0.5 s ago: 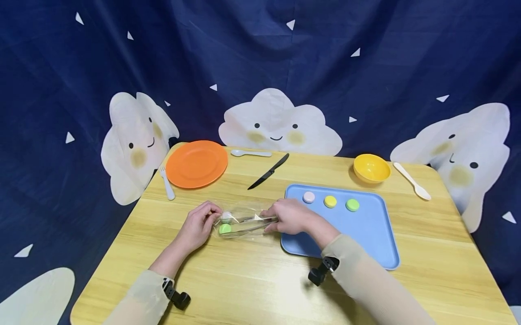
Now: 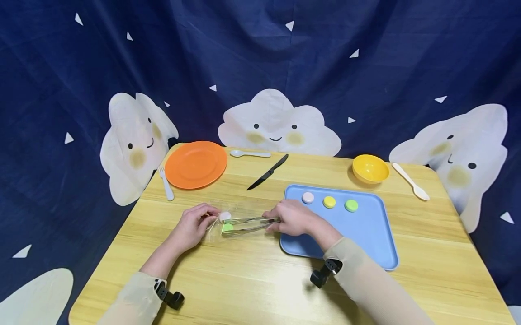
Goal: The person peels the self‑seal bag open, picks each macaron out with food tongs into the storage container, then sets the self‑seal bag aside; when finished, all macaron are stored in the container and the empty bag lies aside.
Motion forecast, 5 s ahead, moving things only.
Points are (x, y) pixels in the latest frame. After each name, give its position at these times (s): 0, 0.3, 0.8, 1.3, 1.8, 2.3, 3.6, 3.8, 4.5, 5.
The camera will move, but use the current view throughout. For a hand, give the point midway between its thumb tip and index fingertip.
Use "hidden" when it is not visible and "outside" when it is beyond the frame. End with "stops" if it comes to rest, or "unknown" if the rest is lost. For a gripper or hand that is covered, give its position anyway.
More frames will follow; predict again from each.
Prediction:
metal food tongs: (251, 225) (256, 225) (279, 218) (318, 215) (358, 223) (362, 225) (279, 218) (270, 217) (252, 219) (251, 219)
green macaron: (228, 228) (233, 228) (254, 218) (291, 213) (327, 218) (332, 219) hidden hidden (333, 220) (333, 220)
right hand: (262, 227) (268, 226) (292, 222) (331, 221) (371, 230) (375, 232) (291, 223) (283, 221) (263, 223) (267, 225)

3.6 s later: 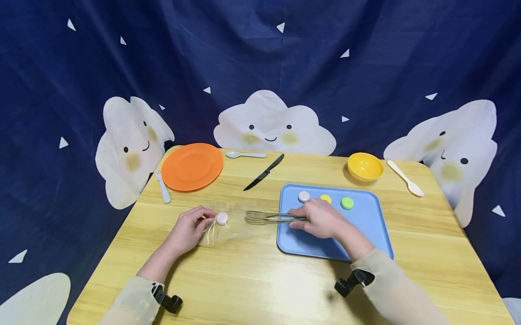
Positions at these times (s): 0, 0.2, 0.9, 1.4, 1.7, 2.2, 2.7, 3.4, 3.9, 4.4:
metal food tongs: (274, 218) (266, 216) (248, 218) (247, 219) (266, 216) (311, 213) (360, 218) (384, 232) (408, 216) (419, 219)
pale pink macaron: (221, 218) (221, 218) (221, 218) (224, 220) (240, 215) (282, 209) (326, 207) (350, 219) stops
left hand: (213, 220) (213, 220) (214, 220) (214, 220) (213, 219) (214, 220) (214, 220) (216, 220) (219, 222) (222, 228)
right hand: (287, 222) (278, 220) (259, 223) (263, 224) (280, 222) (324, 220) (374, 228) (399, 243) (417, 232) (430, 236)

